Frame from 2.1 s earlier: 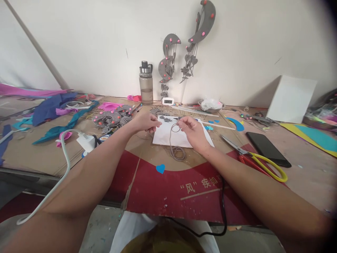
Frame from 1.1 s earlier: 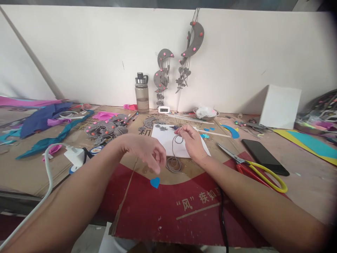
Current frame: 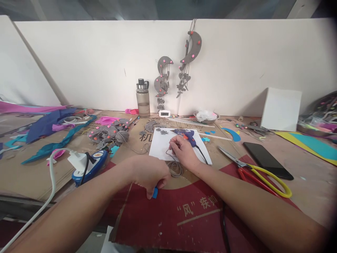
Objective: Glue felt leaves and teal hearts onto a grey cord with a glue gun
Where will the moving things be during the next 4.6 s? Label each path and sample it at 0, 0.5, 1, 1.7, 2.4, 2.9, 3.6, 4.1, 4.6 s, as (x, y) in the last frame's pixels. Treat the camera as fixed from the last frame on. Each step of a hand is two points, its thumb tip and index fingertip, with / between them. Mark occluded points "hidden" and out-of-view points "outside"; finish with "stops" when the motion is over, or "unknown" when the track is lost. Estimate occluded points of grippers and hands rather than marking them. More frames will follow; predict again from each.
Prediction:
teal felt heart: (155, 193) (170, 169) (169, 138) (167, 134) (173, 137) (166, 134) (170, 135) (169, 137) (166, 139)
left hand: (148, 198)/(156, 192) (170, 178)/(172, 166) (171, 140)/(167, 138) (168, 132)/(166, 135) (173, 138)/(171, 139) (170, 134)/(167, 135) (175, 136)/(172, 136) (173, 138)/(171, 139) (171, 142)/(169, 142)
right hand: (170, 142)/(171, 146) (173, 140)/(174, 144) (171, 136)/(171, 138) (170, 138)/(172, 142) (174, 135)/(175, 139) (176, 136)/(175, 141) (176, 135)/(174, 136) (173, 139)/(171, 141) (169, 142)/(168, 143)

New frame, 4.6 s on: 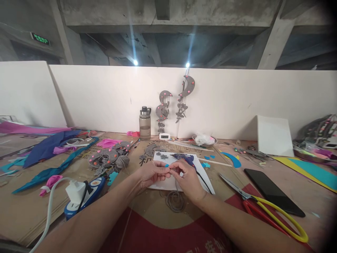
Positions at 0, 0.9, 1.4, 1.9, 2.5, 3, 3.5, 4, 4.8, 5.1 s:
teal felt heart: (167, 166) (168, 163) (171, 165) (166, 163) (165, 167) (162, 165) (164, 166) (163, 150) (169, 155) (181, 166)
grey cord: (176, 192) (175, 192) (175, 191) (176, 192) (171, 200) (172, 197) (172, 198) (173, 196) (175, 191) (174, 193)
left hand: (171, 170)/(169, 169) (174, 165)/(171, 166) (174, 170)/(173, 168) (168, 164)/(166, 166) (165, 169)/(164, 171) (165, 167)/(163, 169) (165, 167)/(164, 169) (166, 153)/(164, 155) (171, 156)/(170, 158) (179, 167)/(181, 167)
right hand: (170, 170)/(169, 170) (173, 165)/(172, 165) (176, 167)/(176, 169) (174, 167)/(174, 170) (165, 181)/(166, 184) (168, 175)/(168, 178) (166, 178)/(167, 184) (166, 176)/(167, 182) (174, 183)/(174, 178) (174, 185)/(172, 173)

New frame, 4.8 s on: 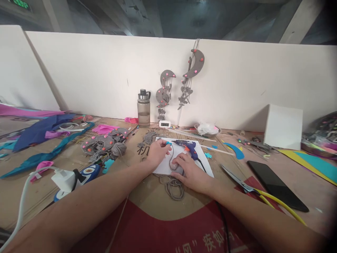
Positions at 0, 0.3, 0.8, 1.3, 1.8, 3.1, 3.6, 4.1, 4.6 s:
teal felt heart: (168, 143) (181, 157) (173, 141) (171, 143) (170, 144) (176, 146) (179, 144) (174, 140) (174, 141)
blue hot glue gun: (190, 147) (190, 147) (190, 147) (189, 147) (195, 137) (199, 140) (200, 141) (198, 142) (196, 145)
left hand: (171, 145)/(170, 147) (180, 157)/(181, 157) (176, 144)/(174, 147) (173, 145)/(171, 147) (172, 145)/(170, 147) (179, 149)/(175, 150) (182, 145)/(178, 148) (177, 142)/(175, 143) (177, 143)/(174, 142)
right hand: (172, 173)/(173, 168) (173, 175)/(172, 163) (185, 155)/(185, 155) (189, 151)/(194, 151) (195, 147)/(198, 141) (195, 146)/(194, 147) (196, 148)/(194, 150) (196, 150)/(194, 150) (194, 152)/(193, 147)

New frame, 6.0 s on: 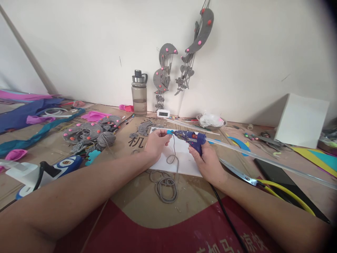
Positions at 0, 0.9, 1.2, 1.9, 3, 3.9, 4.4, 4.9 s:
teal felt heart: (170, 132) (170, 133) (170, 132) (178, 135) (183, 141) (184, 144) stops
left hand: (172, 136)/(170, 134) (173, 136)/(170, 135) (173, 136)/(170, 134) (180, 138)/(176, 137) (185, 143)/(181, 145) stops
right hand: (190, 147)/(191, 141) (191, 147)/(192, 139) (195, 142)/(192, 144) (186, 142)/(189, 137) (190, 143)/(190, 143) (191, 143)/(191, 146) (191, 143)/(192, 148) (191, 142)/(192, 151)

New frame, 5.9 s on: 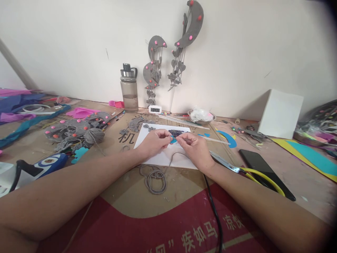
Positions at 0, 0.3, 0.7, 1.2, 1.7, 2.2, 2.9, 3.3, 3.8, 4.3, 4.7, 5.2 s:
teal felt heart: (173, 141) (173, 141) (174, 140) (175, 143) (173, 142) (175, 143) (171, 139) (164, 125) (165, 129) (161, 126) stops
grey cord: (162, 172) (162, 172) (162, 172) (162, 173) (162, 172) (162, 172) (162, 172) (157, 167) stops
blue hot glue gun: (177, 133) (177, 133) (177, 133) (177, 133) (177, 133) (177, 133) (177, 133) (177, 133) (184, 137) (192, 121) (189, 126) (186, 129)
left hand: (173, 139)/(171, 141) (174, 139)/(172, 141) (175, 138)/(174, 141) (176, 141)/(176, 142) (174, 140)/(172, 142) (177, 142)/(178, 140) (174, 137)/(170, 138) (164, 124)/(163, 127) (165, 127)/(164, 128) (161, 124)/(160, 127) stops
right hand: (178, 139)/(177, 141) (178, 140)/(177, 141) (179, 140)/(179, 142) (179, 142)/(178, 143) (178, 141)/(176, 139) (181, 142)/(179, 141) (180, 141)/(177, 139) (173, 162)/(170, 162) (183, 143)/(189, 145) (191, 132)/(193, 129) (182, 137)/(187, 127) (182, 140)/(183, 129)

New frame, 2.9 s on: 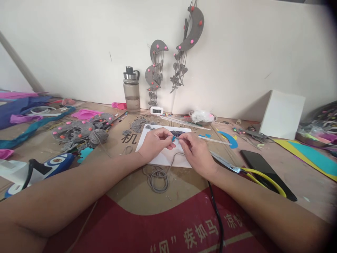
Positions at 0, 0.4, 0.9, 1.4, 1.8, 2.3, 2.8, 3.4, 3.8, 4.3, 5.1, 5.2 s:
teal felt heart: (173, 139) (166, 126) (167, 129) (163, 127) stops
grey cord: (164, 171) (159, 167) stops
blue hot glue gun: (179, 134) (179, 134) (185, 137) (194, 122) (190, 127) (187, 130) stops
left hand: (176, 138)/(172, 138) (166, 125)/(165, 128) (168, 128)/(166, 129) (163, 125)/(162, 127) stops
right hand: (182, 141)/(179, 140) (176, 161)/(172, 161) (184, 143)/(191, 145) (193, 133)/(194, 130) (184, 137)/(189, 128) (184, 141)/(185, 130) stops

